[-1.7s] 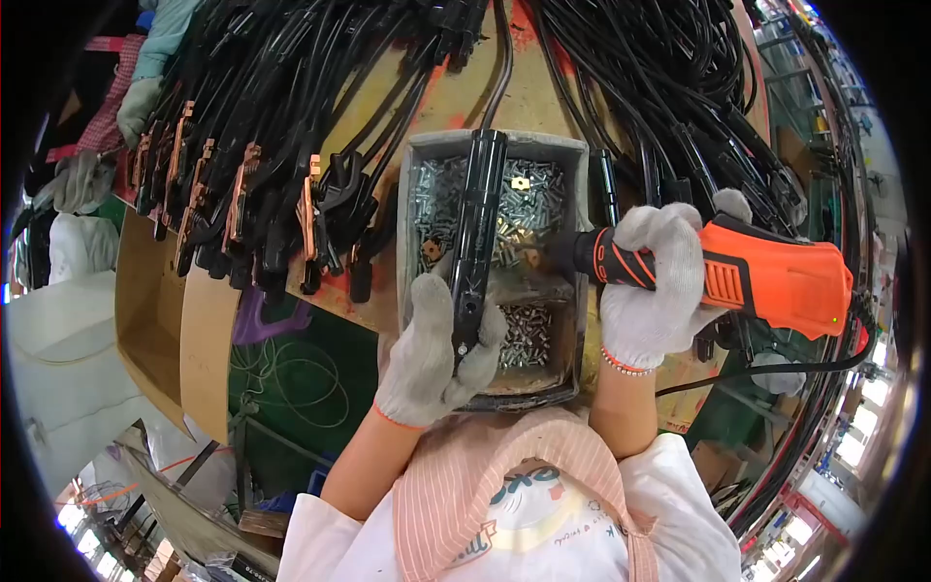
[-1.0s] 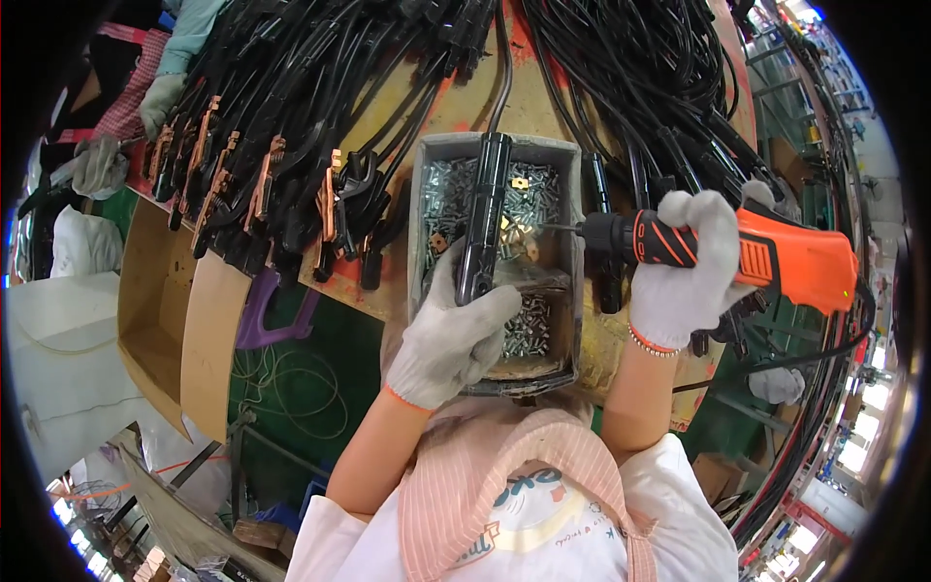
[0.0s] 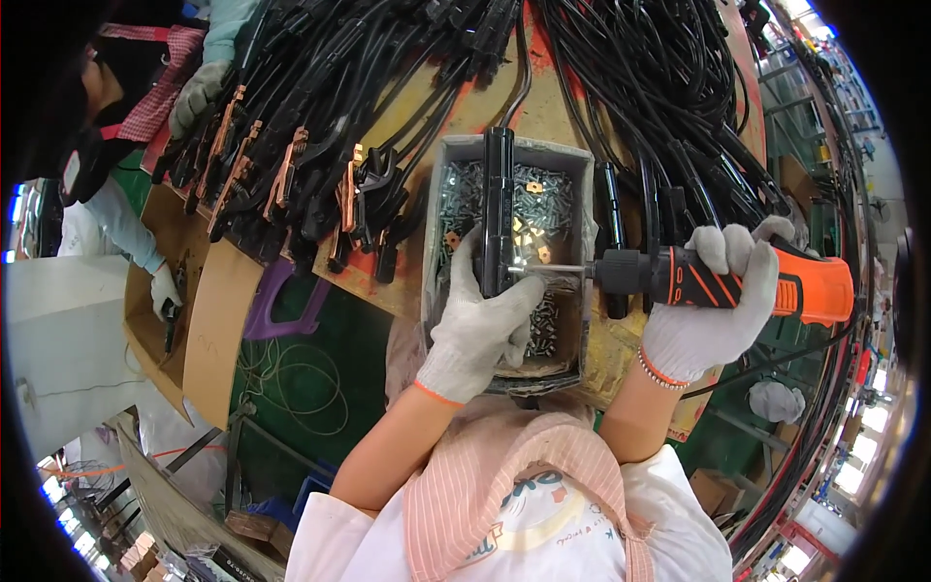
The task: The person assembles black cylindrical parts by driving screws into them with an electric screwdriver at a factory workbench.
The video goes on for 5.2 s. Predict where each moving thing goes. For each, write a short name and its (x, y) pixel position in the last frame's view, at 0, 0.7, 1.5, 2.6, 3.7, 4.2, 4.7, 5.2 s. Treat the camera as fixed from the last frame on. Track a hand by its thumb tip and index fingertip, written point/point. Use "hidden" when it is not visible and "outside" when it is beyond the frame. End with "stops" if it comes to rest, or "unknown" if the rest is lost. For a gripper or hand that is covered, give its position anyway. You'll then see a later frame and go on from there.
orange and black electric screwdriver: (727, 279) (723, 290) (722, 295) (733, 293) (774, 420) (759, 326) (545, 230) (550, 252)
black cylindrical holder with cable: (498, 214) (494, 215) (497, 215) (503, 207) (669, 244) (706, 222) stops
left hand: (536, 286)/(477, 244) (533, 289)/(474, 245) (537, 285)/(481, 247) (545, 281)/(500, 238) (721, 302)/(690, 266) (589, 262)/(572, 208) (403, 252)/(397, 221) (355, 207)/(369, 177)
right hand: (764, 251)/(781, 222) (754, 261)/(773, 221) (751, 268)/(771, 232) (693, 230)/(758, 186) (816, 424)/(831, 394) (810, 330)/(827, 304) (548, 217)/(603, 148) (524, 26)/(552, 29)

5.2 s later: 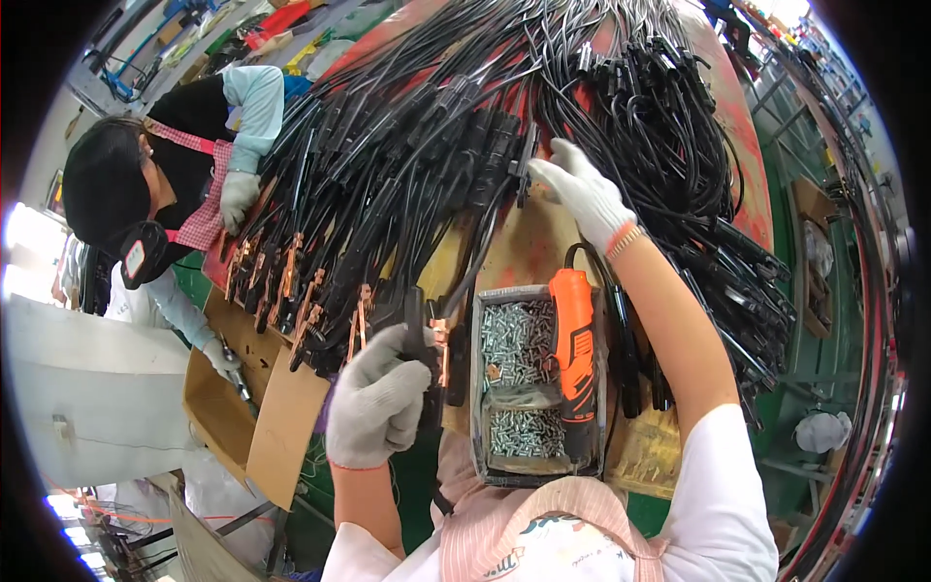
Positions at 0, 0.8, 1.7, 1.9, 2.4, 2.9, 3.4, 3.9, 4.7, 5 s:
orange and black electric screwdriver: (575, 356) (575, 356) (575, 356) (575, 356) (575, 356) (578, 350) (733, 408) (721, 436) (716, 457) (736, 440)
black cylindrical holder with cable: (498, 160) (439, 255) (536, 294) (525, 291) (537, 272) (514, 334) (521, 327) (523, 327) (529, 325) (535, 321)
left hand: (419, 367)/(425, 337) (383, 320)/(365, 296) (502, 306)/(477, 267) (490, 301)/(462, 258) (554, 333)/(512, 284) (547, 401)/(533, 381) (542, 387)/(530, 395) (551, 399)/(535, 374) (553, 400)/(533, 365) (547, 388)/(530, 365)
right hand: (535, 163)/(560, 150) (436, 227)/(445, 245) (531, 186)/(534, 190) (521, 184)/(520, 191) (540, 159)/(542, 166) (558, 358)/(595, 294) (800, 417)/(799, 360) (747, 454)/(801, 389) (742, 478)/(804, 419) (792, 451)/(820, 400)

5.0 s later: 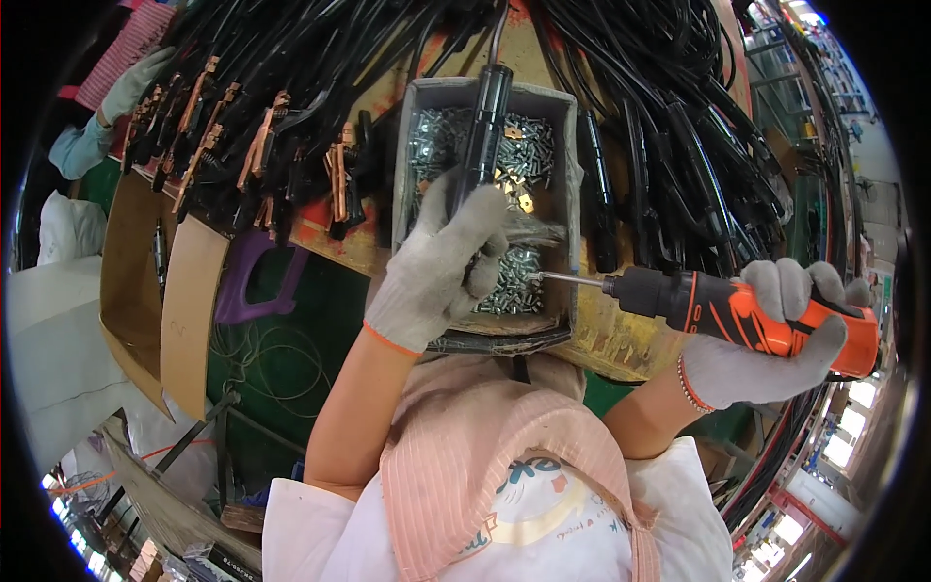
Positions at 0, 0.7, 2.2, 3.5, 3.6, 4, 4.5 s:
orange and black electric screwdriver: (745, 314) (720, 314) (707, 314) (741, 218) (747, 228) (712, 218) (746, 243)
left hand: (507, 204)/(478, 193) (434, 169)/(495, 228) (441, 167)/(503, 208) (514, 245)/(476, 186) (506, 247)/(476, 187) (502, 236)/(495, 195) (518, 236)/(488, 192)
right hand: (833, 326)/(853, 276) (811, 357)/(867, 272) (722, 319)/(876, 260) (785, 199)/(814, 176) (810, 211)/(841, 199) (767, 192)/(800, 180) (797, 217)/(829, 179)

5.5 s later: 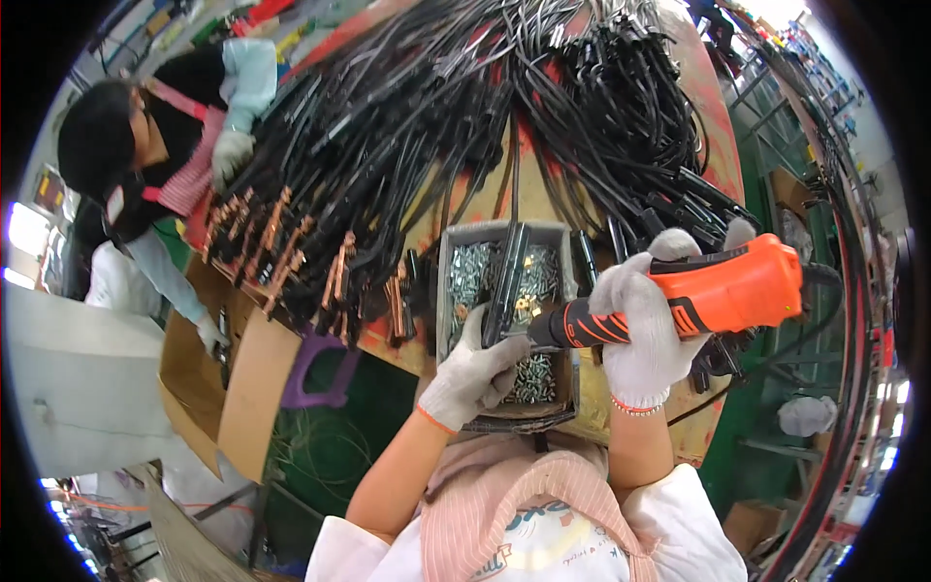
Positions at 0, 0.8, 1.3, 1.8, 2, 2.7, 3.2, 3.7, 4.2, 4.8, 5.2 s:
orange and black electric screwdriver: (676, 303) (786, 416) (530, 284) (542, 299) (542, 299) (542, 299) (542, 299) (542, 299) (542, 299) (562, 274) (750, 367)
black cylindrical holder with cable: (506, 282) (703, 311) hidden hidden hidden hidden hidden hidden hidden hidden hidden
black cylindrical holder with cable: hidden hidden hidden hidden (483, 132) (459, 165) (494, 241) (506, 249) (508, 211) (484, 266) (490, 264)
left hand: (528, 348)/(505, 317) (721, 342)/(677, 279) (420, 305)/(409, 291) (449, 293)/(432, 287) (448, 306)/(427, 299) (397, 256)/(382, 242) (461, 233)/(446, 202) (481, 228)/(463, 191) (528, 261)/(493, 224) (502, 314)/(495, 314) (512, 315)/(505, 306)
right hand: (630, 283)/(728, 222) (825, 411)/(845, 381) (501, 271)/(534, 235) (522, 171)/(555, 119) (498, 109)/(533, 94) (448, 117)/(448, 136) (483, 130)/(483, 148) (503, 147)/(500, 170) (510, 131)/(509, 129) (541, 280)/(568, 234) (812, 386)/(832, 322)

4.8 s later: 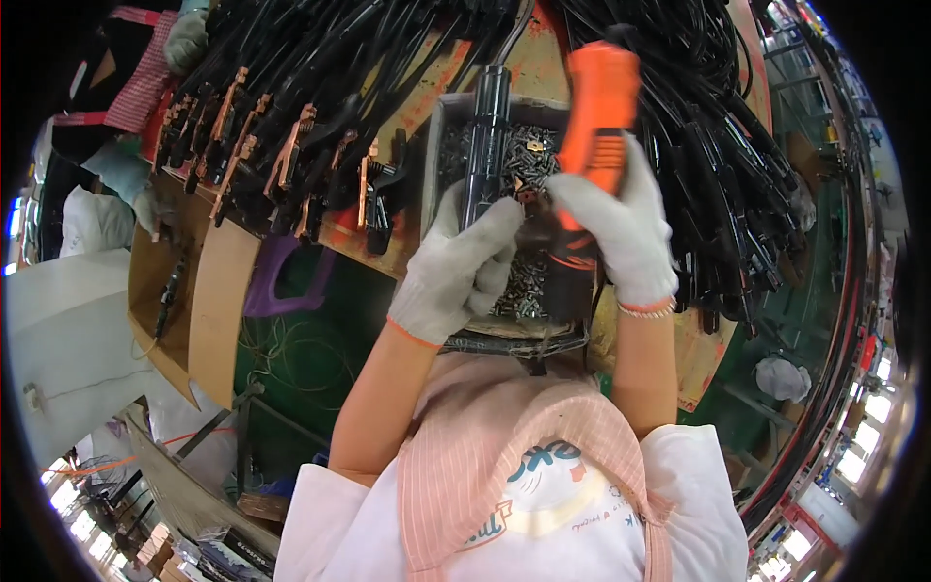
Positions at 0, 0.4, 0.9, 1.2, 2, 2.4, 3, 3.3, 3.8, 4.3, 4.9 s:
orange and black electric screwdriver: (589, 167) (806, 343) (730, 333) (724, 320) (748, 325) (742, 299) (718, 315) (700, 333) (740, 280) (698, 196) (768, 240)
black cylindrical holder with cable: (484, 148) (493, 147) (503, 152) (505, 153) (516, 155) (518, 164) (522, 163) (525, 164) (508, 162) (456, 139) (498, 159)
left hand: (507, 208)/(496, 208) (521, 211)/(511, 199) (538, 229)/(508, 202) (540, 229)/(508, 200) (492, 177)/(516, 213) (458, 171)/(530, 230) (464, 164)/(536, 208) (467, 168)/(526, 185) (458, 179)/(518, 244) (468, 225)/(482, 178) (527, 241)/(515, 210)
right hand: (564, 170)/(597, 122) (864, 395)/(892, 331) (716, 311)/(774, 273) (732, 315)/(742, 270) (781, 319)/(846, 286) (790, 296)/(866, 274) (728, 297)/(847, 279) (677, 307)/(763, 288) (723, 267)/(839, 242) (641, 155)/(701, 119) (814, 219)/(825, 191)

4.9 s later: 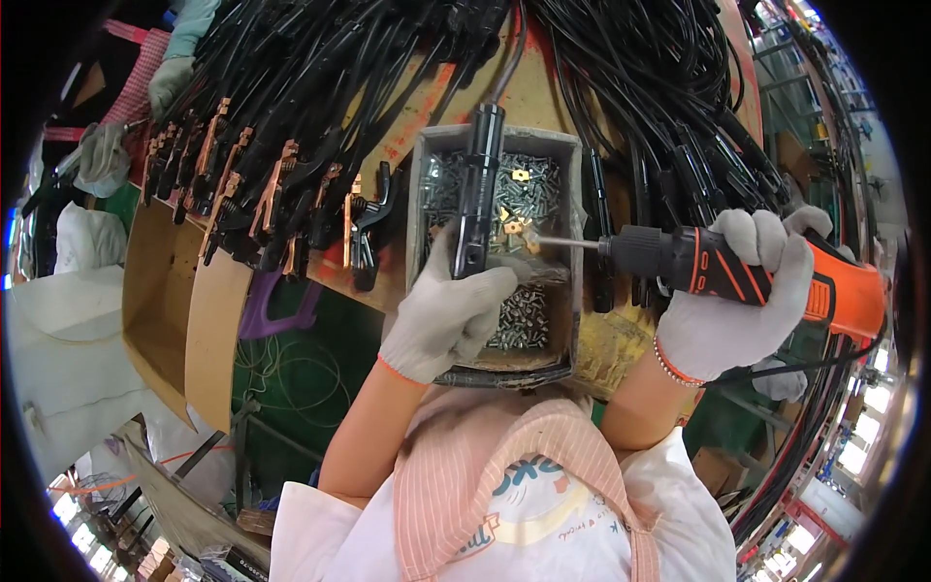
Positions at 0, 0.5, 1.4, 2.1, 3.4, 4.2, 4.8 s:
orange and black electric screwdriver: (749, 272) (706, 247) (720, 309) (762, 375) (528, 241) (526, 252) (526, 252)
black cylindrical holder with cable: (479, 191) (484, 191) (501, 198) (512, 186) hidden hidden hidden
black cylindrical holder with cable: hidden hidden hidden hidden (485, 15) outside (497, 140)
left hand: (508, 276)/(497, 242) (514, 273)/(500, 253) (526, 277)/(493, 233) (537, 288)/(523, 250) (370, 191)/(350, 175) (280, 166)/(257, 144) (452, 149)/(461, 111)
right hand: (798, 249)/(811, 217) (733, 217)/(744, 187) (617, 252)/(713, 193) (812, 394)/(853, 365) (540, 194)/(587, 125) outside/(462, 11) outside/(502, 26)

